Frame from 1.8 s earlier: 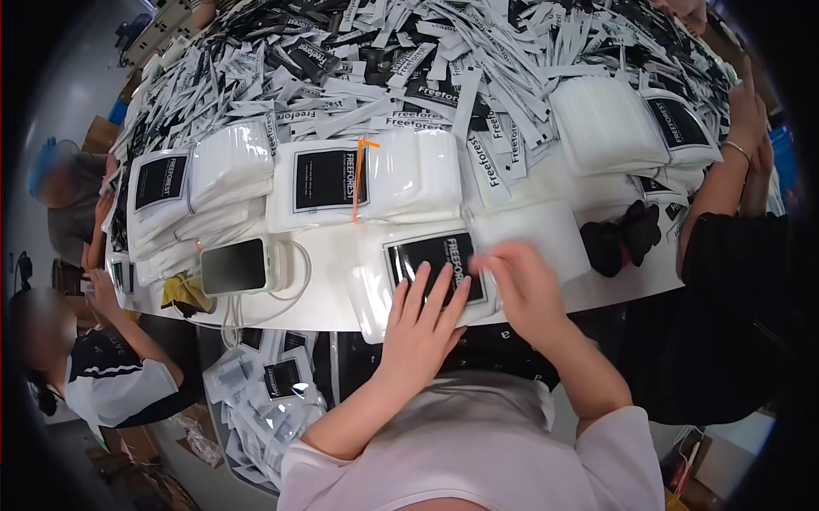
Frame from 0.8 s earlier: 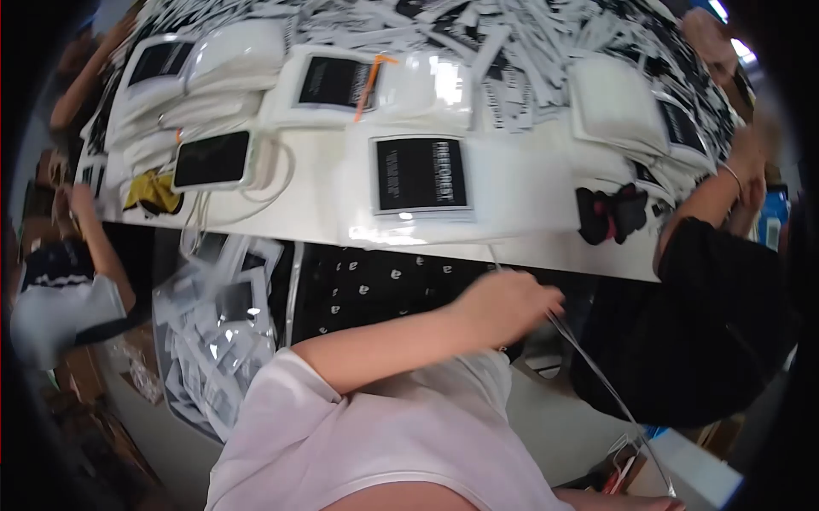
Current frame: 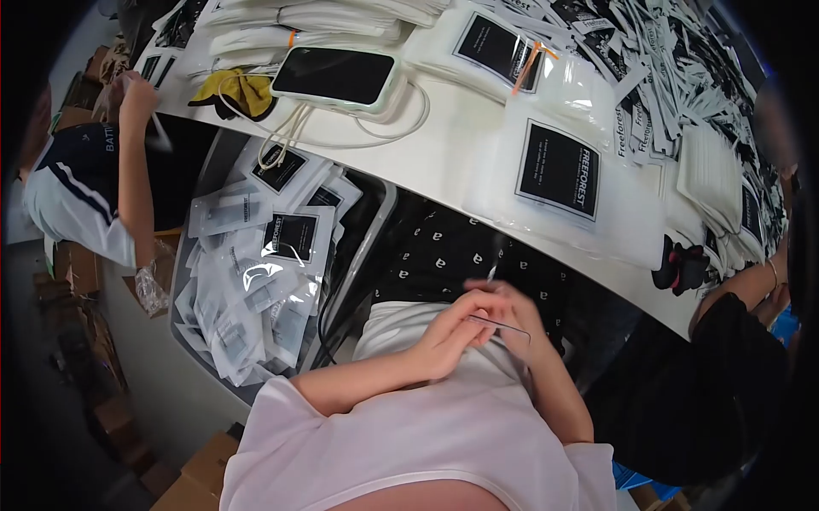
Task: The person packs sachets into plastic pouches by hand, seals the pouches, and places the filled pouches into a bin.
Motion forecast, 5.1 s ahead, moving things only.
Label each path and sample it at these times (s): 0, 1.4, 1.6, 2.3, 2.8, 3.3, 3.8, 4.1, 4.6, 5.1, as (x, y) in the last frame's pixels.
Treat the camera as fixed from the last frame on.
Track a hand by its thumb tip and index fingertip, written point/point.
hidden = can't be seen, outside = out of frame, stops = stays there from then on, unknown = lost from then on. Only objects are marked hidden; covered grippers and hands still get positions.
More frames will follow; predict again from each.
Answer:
clear pouch with black label: hidden hidden hidden hidden hidden hidden (604, 194) (621, 194) (581, 261) (527, 296)
small bunch of black and white sachets: hidden hidden hidden hidden hidden (604, 43) (722, 290) (667, 310) (625, 308) (602, 327)
left hand: (478, 323)/(508, 309) (425, 154)/(424, 156) (426, 178)/(419, 172) (488, 280)/(506, 274) (574, 242)/(598, 198) (580, 240)/(598, 208) (583, 236)/(603, 216) (601, 232)/(624, 216) (588, 327)/(631, 269) (556, 333)/(609, 269)
right hand: (493, 294)/(478, 298) (536, 315)/(532, 307) (557, 325)/(557, 316) (685, 468)/(699, 428) (693, 154)/(693, 154) (610, 49)/(613, 47) (730, 258)/(718, 250) (666, 300)/(667, 300) (596, 294)/(618, 272) (560, 317)/(569, 318)

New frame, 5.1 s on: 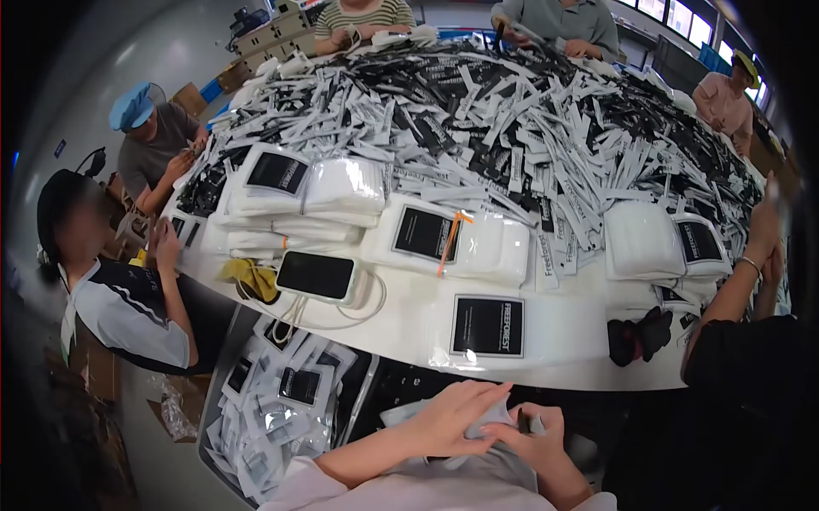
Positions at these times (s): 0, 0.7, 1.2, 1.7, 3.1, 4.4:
stack of clear pouches with black labels: (522, 332) (522, 332) (522, 332) (522, 332) (521, 328) (518, 303)
clear pouch with black label: (454, 414) (472, 404) (459, 402) (468, 401) hidden hidden
small bunch of black and white sachets: (531, 423) (533, 408) (502, 401) hidden hidden hidden
left hand: (489, 436)/(509, 382) (499, 426)/(476, 354) (490, 432)/(489, 364) (478, 409)/(474, 351) (513, 369)/(531, 335) (540, 285)/(538, 268)
right hand: (488, 424)/(501, 422) (512, 406)/(489, 384) (486, 428)/(490, 414) (495, 408)/(492, 391) (559, 362)/(542, 325) (515, 379)/(518, 331)

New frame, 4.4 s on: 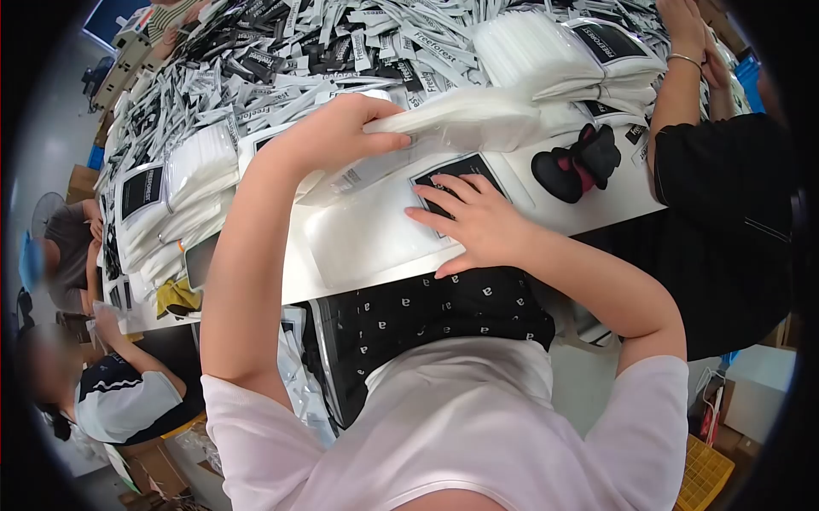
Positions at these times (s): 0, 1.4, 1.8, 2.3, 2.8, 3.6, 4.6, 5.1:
stack of clear pouches with black labels: (416, 179) (445, 183) (421, 198) stops
clear pouch with black label: hidden hidden (411, 197) (411, 197) (411, 197) (397, 199) (364, 291) (379, 328)
small bunch of black and white sachets: hidden hidden hidden (403, 41) (399, 78) (629, 207) (445, 296) (446, 324)
left hand: (404, 144)/(400, 129) (420, 205)/(417, 166) (444, 248)/(421, 188) (424, 228)/(420, 193) (425, 235)/(417, 196) (441, 230)/(424, 179) (426, 312)/(375, 236) (404, 345)/(381, 280)
right hand: (445, 264)/(416, 209) (449, 204)/(424, 203) (448, 111)/(446, 125) (414, 56)/(409, 45) (413, 79)/(396, 72) (632, 180)/(621, 176) (408, 299)/(412, 289) (407, 345)/(415, 326)

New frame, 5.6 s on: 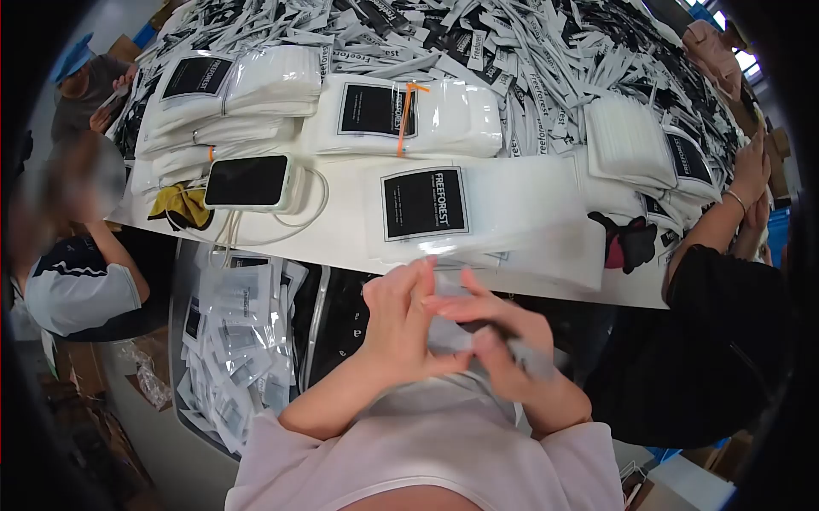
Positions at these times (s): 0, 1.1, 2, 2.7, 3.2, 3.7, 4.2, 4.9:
clear pouch with black label: (438, 335) (432, 328) (223, 287) hidden hidden hidden hidden hidden
clear pouch with black label: hidden hidden (460, 208) (460, 208) (460, 208) (460, 208) (449, 207) (453, 298)
small bunch of black and white sachets: hidden hidden (459, 49) (484, 35) (589, 81) (507, 198) (661, 300) (527, 315)
left hand: (466, 351)/(429, 261) (437, 330)/(425, 275) (297, 321)/(288, 286) (487, 243)/(494, 196) (472, 252)/(489, 213) (476, 253)/(491, 220) (469, 238)/(483, 205) (486, 329)/(513, 265)
right hand: (494, 330)/(457, 305) (463, 307)/(466, 286) (467, 59)/(456, 44) (480, 28)/(494, 31) (561, 67)/(563, 72) (498, 196)/(497, 183) (673, 289)/(660, 279) (496, 305)/(511, 284)

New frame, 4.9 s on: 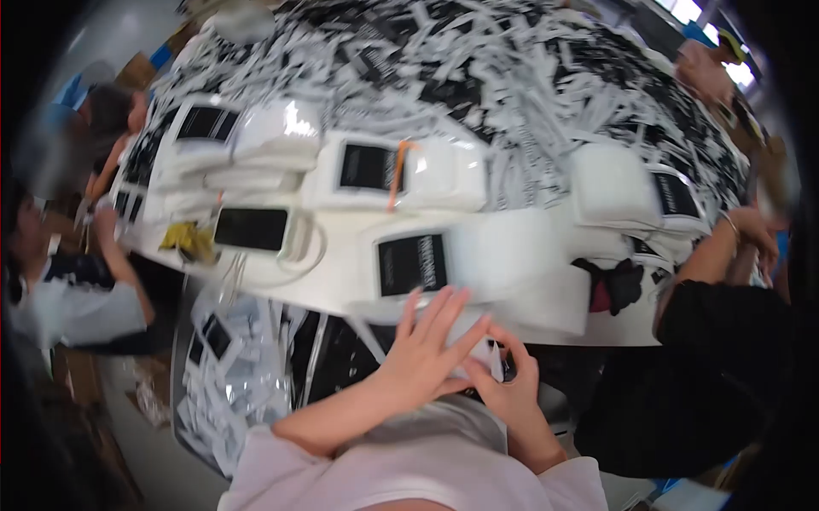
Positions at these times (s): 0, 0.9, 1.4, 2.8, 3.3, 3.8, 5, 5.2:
clear pouch with black label: (435, 345) (387, 359) (404, 365) (195, 343) (213, 342) (211, 353) hidden hidden
small bunch of black and white sachets: (502, 362) (544, 340) (427, 359) hidden hidden hidden hidden hidden
black mesh bag with strap and cable: hidden hidden hidden (221, 375) (221, 375) (221, 375) (147, 387) (115, 382)
left hand: (465, 373)/(485, 318) (414, 384)/(382, 309) (429, 397)/(385, 305) (244, 390)/(229, 375) (248, 362)/(241, 347) (287, 381)/(281, 361) (236, 350)/(214, 335) (235, 350)/(211, 337)
right hand: (473, 353)/(488, 333) (562, 333)/(523, 343) (422, 374)/(431, 321) (382, 343)/(372, 343) (392, 377)/(386, 373) (328, 365)/(320, 357) (143, 363)/(137, 347) (95, 336)/(91, 311)

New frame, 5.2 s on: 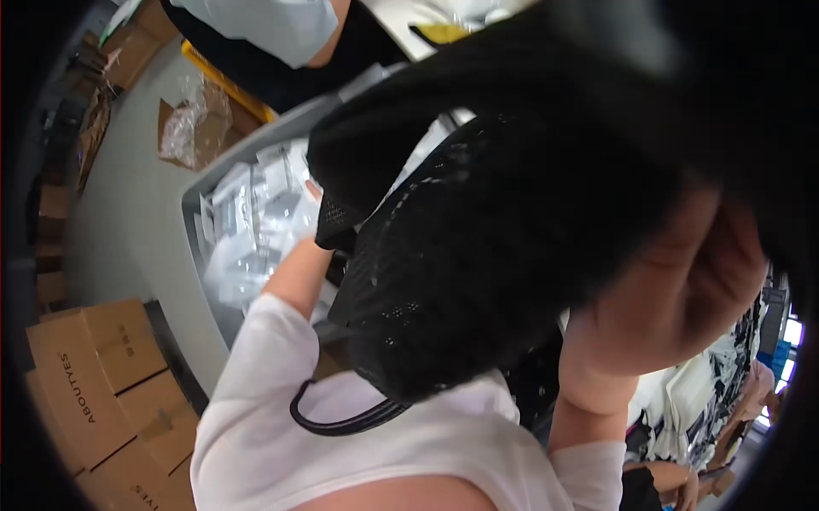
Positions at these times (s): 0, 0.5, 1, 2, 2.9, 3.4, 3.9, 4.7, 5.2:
clear pouch with black label: hidden hidden hidden (621, 337) (621, 337) (621, 337) (620, 340) (617, 339) (592, 373)
small bunch of black and white sachets: hidden hidden hidden hidden (707, 256) (741, 372) (622, 453) (621, 479) (596, 424)
black mesh bag with strap and cable: (486, 230) (398, 198) (436, 223) (422, 243) stops
left hand: (373, 191)/(361, 154) (435, 239)/(432, 208) (384, 307)/(395, 279) (520, 316)/(531, 316) (615, 372)/(635, 362) (611, 362)/(630, 360) (607, 374)/(629, 366) (605, 378)/(624, 376) (578, 411)/(638, 387)
right hand: (681, 168)/(662, 90) (437, 167)/(432, 135) (490, 279)/(492, 266) (630, 357)/(626, 338) (703, 270)/(700, 262) (746, 362)/(748, 366) (627, 444)/(623, 443) (626, 452)/(626, 451) (594, 410)/(598, 406)

